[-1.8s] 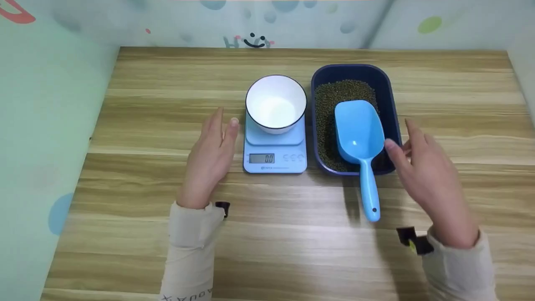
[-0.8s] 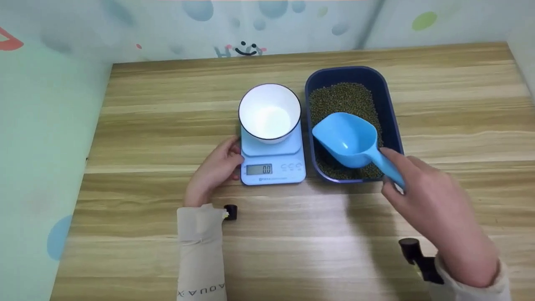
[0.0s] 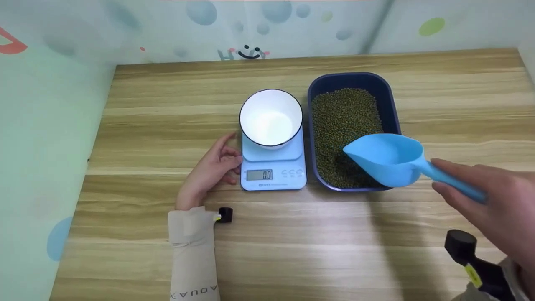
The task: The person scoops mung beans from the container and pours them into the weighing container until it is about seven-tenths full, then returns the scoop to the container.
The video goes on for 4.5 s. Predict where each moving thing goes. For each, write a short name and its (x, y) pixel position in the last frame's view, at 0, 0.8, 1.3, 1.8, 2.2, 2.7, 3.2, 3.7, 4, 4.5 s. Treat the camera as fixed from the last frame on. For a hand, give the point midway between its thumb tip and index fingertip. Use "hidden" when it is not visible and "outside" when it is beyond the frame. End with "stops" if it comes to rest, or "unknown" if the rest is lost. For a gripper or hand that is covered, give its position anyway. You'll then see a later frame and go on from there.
light blue plastic scoop: (397, 163) (369, 151) (354, 140) (351, 135) (350, 127) (350, 125) (359, 123) (368, 118) (374, 114) (389, 100)
right hand: (433, 164) (391, 148) (367, 144) (364, 142) (357, 143) (358, 143) (371, 140) (380, 138) (387, 135) (400, 127)

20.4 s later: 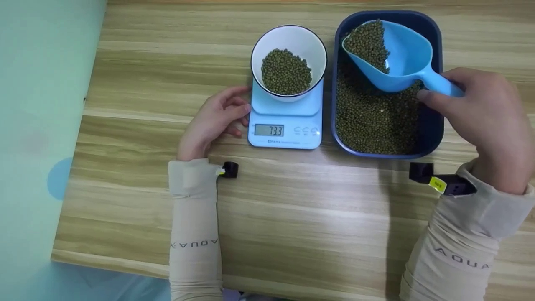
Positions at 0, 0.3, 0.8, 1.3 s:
light blue plastic scoop: (401, 64) (408, 59) (425, 42) (429, 30)
right hand: (425, 87) (435, 83) (448, 72) (454, 62)

